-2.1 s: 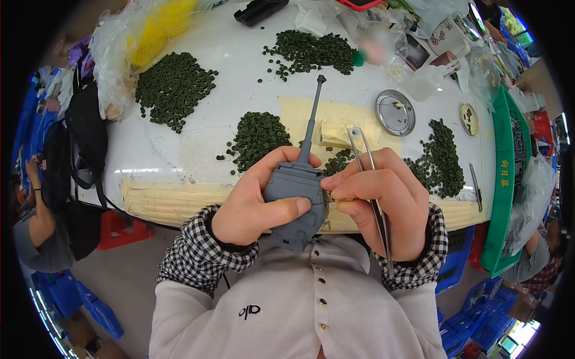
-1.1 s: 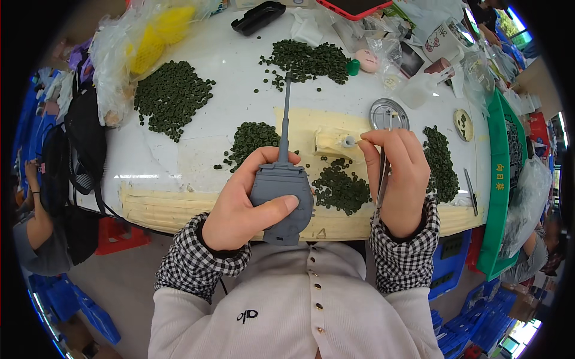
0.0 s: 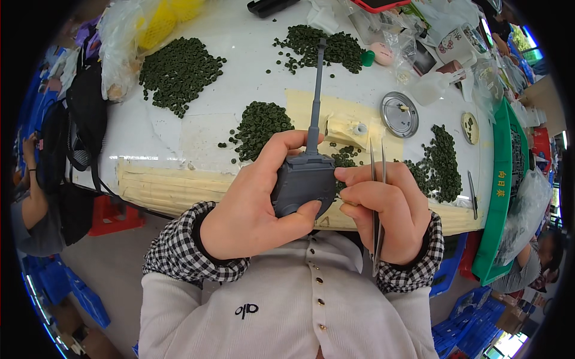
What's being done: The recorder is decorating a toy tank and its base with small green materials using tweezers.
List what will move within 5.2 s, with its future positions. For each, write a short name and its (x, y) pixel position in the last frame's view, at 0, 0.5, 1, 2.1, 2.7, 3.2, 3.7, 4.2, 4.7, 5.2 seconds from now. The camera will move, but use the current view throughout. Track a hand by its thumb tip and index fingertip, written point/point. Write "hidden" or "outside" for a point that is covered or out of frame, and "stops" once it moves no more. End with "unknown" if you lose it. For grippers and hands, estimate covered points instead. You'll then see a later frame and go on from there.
gray toy tank turret: (305, 184) (304, 183) (294, 160) (308, 161) (313, 165) (316, 168) (319, 167) (312, 169) (306, 151) (271, 102)
metal tweezers: (378, 203) (390, 204) (398, 158) (448, 203) (429, 226) (411, 237) (393, 242) (385, 233) (442, 207) (476, 138)
thin glue applicator stick: (349, 197) (348, 198) (371, 129) (372, 130) (372, 130) (372, 130) (372, 130) (372, 130) (372, 130) hidden
left hand: (312, 210)/(315, 137) (309, 207)/(313, 135) (274, 156)/(293, 110) (294, 163)/(307, 109) (299, 161)/(312, 114) (294, 198)/(310, 117) (309, 200)/(312, 115) (305, 209)/(301, 113) (295, 196)/(294, 90) (258, 128)/(254, 65)
right hand: (335, 206)/(347, 187) (346, 199)/(362, 182) (380, 132)/(388, 125) (446, 189)/(431, 156) (451, 239)/(401, 198) (437, 255)/(380, 216) (398, 271)/(380, 207) (334, 253)/(354, 227) (413, 191)/(432, 195) (458, 119)/(467, 118)

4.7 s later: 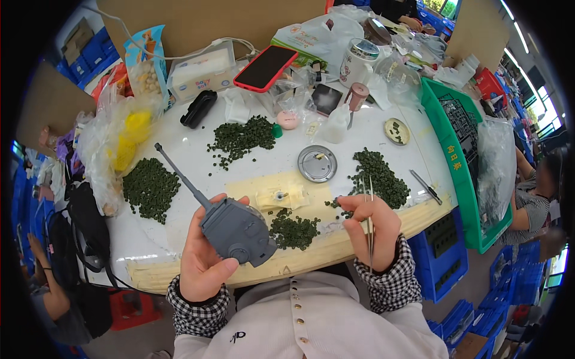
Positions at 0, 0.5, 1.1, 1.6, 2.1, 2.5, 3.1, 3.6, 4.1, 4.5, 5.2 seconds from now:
gray toy tank turret: (236, 231) (212, 204) (210, 203) (210, 204) (208, 204) (209, 203) (210, 202) (211, 204) (211, 203) (210, 207) (210, 210)
metal tweezers: (370, 223) (393, 144) (360, 129) (432, 120) (414, 149) (403, 141) (370, 114) (391, 114) (362, 130) (390, 128) (324, 134)
small cream dish with green bits: (396, 131) (396, 131) (396, 131) (396, 131) (394, 136) (390, 133) (384, 127) (375, 119) stops
translucent plastic squeeze bottle: (336, 125) (336, 125) (336, 125) (336, 125) (336, 125) (336, 125) (336, 125) (336, 125) (338, 128) (359, 124) hidden
left hand: (236, 260)/(219, 194) (205, 226)/(196, 178) (205, 223)/(195, 180) (205, 221)/(195, 181) (202, 221)/(194, 181) (203, 220)/(193, 180) (204, 220)/(197, 178) (204, 224)/(197, 181) (205, 222)/(198, 180) (203, 225)/(196, 183) (202, 230)/(198, 184)
right hand: (338, 223)/(356, 218) (369, 139)/(378, 131) (338, 125)/(350, 115) (413, 104)/(412, 111) (398, 148)/(406, 140) (387, 150)/(401, 132) (352, 104)/(356, 98) (372, 102)/(379, 102) (339, 116)/(346, 110) (368, 115)/(372, 112) (324, 118)/(326, 113)

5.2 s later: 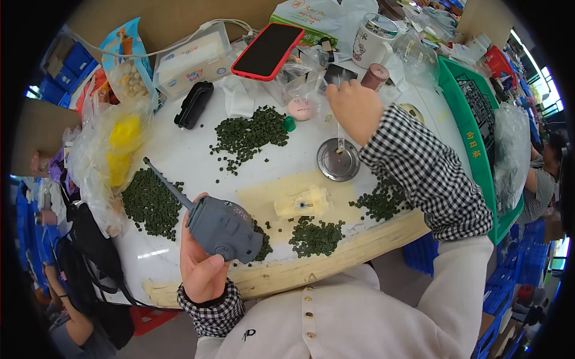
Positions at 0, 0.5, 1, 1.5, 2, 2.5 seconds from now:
gray toy tank turret: (224, 229) (227, 237) (226, 235) (224, 230) (204, 218) (175, 157)
metal tweezers: (340, 121) (346, 96) (323, 94) (315, 133) (382, 131) (457, 190)
small flat black box: (339, 76) (337, 60) (337, 67) (336, 75) stops
left hand: (220, 258)/(204, 198) (222, 268)/(207, 205) (222, 264)/(207, 204) (221, 257)/(207, 201) (195, 236)/(185, 197) (166, 163)/(165, 149)
right hand: (338, 103)/(341, 98) (349, 65)/(348, 58) (312, 92)/(325, 77) (311, 118)/(303, 110) (343, 114)/(356, 104) (456, 184)/(419, 158)

